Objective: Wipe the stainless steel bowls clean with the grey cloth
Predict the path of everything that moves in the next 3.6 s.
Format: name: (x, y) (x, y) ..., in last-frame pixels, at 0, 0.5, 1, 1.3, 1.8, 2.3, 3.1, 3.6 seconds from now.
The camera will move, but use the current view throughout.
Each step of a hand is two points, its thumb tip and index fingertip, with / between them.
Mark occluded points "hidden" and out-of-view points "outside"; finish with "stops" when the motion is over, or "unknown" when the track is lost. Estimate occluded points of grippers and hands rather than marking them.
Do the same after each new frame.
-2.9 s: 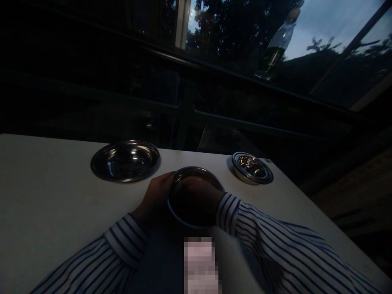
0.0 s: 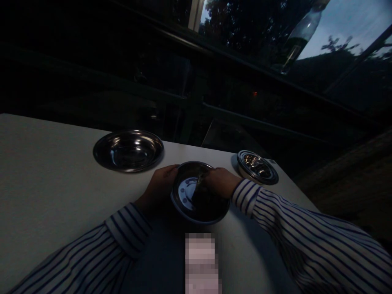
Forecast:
grey cloth: hidden hidden (192, 201) (188, 198) (205, 203) (202, 201) (197, 198) (195, 203)

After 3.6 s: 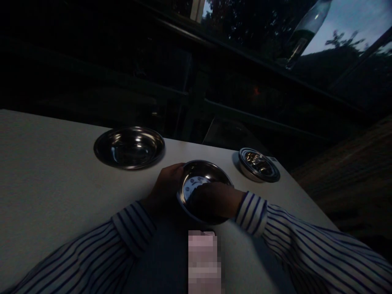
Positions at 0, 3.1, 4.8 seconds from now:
grey cloth: (197, 199) (197, 179) (192, 186)
right hand: (200, 204)/(193, 202) (200, 179)/(196, 178) (195, 187)/(189, 187)

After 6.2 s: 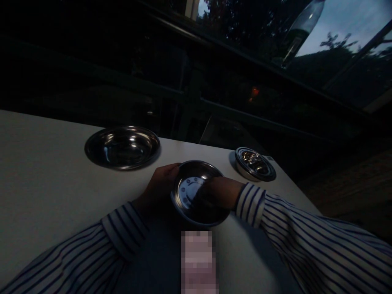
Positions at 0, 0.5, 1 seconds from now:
grey cloth: (202, 197) (207, 190) (186, 188)
right hand: (208, 196)/(205, 197) (213, 196)/(209, 197) (183, 186)/(180, 188)

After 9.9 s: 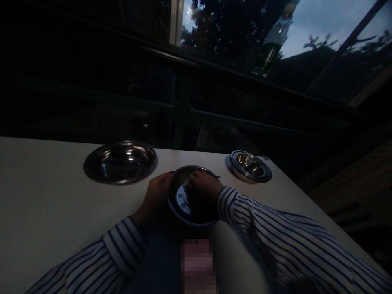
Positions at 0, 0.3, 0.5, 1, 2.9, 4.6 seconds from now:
grey cloth: (190, 187) (179, 201) (176, 199) (185, 181) (206, 200) (178, 188)
right hand: (195, 185)/(189, 181) (178, 207)/(170, 200) (175, 203)/(168, 198) (186, 182)/(184, 180) (209, 206)/(207, 206) (172, 190)/(172, 184)

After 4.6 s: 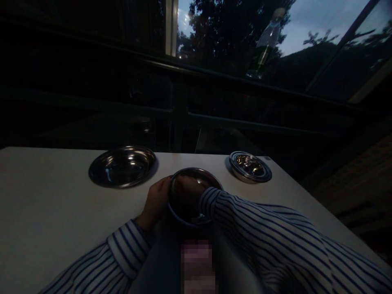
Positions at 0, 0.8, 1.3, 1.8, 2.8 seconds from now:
grey cloth: (178, 190) (178, 193) (201, 179) (208, 198) (180, 216)
left hand: (173, 178)/(178, 179) (172, 178)/(178, 178) (175, 179)/(181, 179) (172, 179)/(180, 183) (173, 186)/(179, 187)
right hand: (173, 193)/(173, 187) (175, 199)/(173, 193) (206, 186)/(197, 179) (219, 201)/(208, 201) (180, 231)/(176, 227)

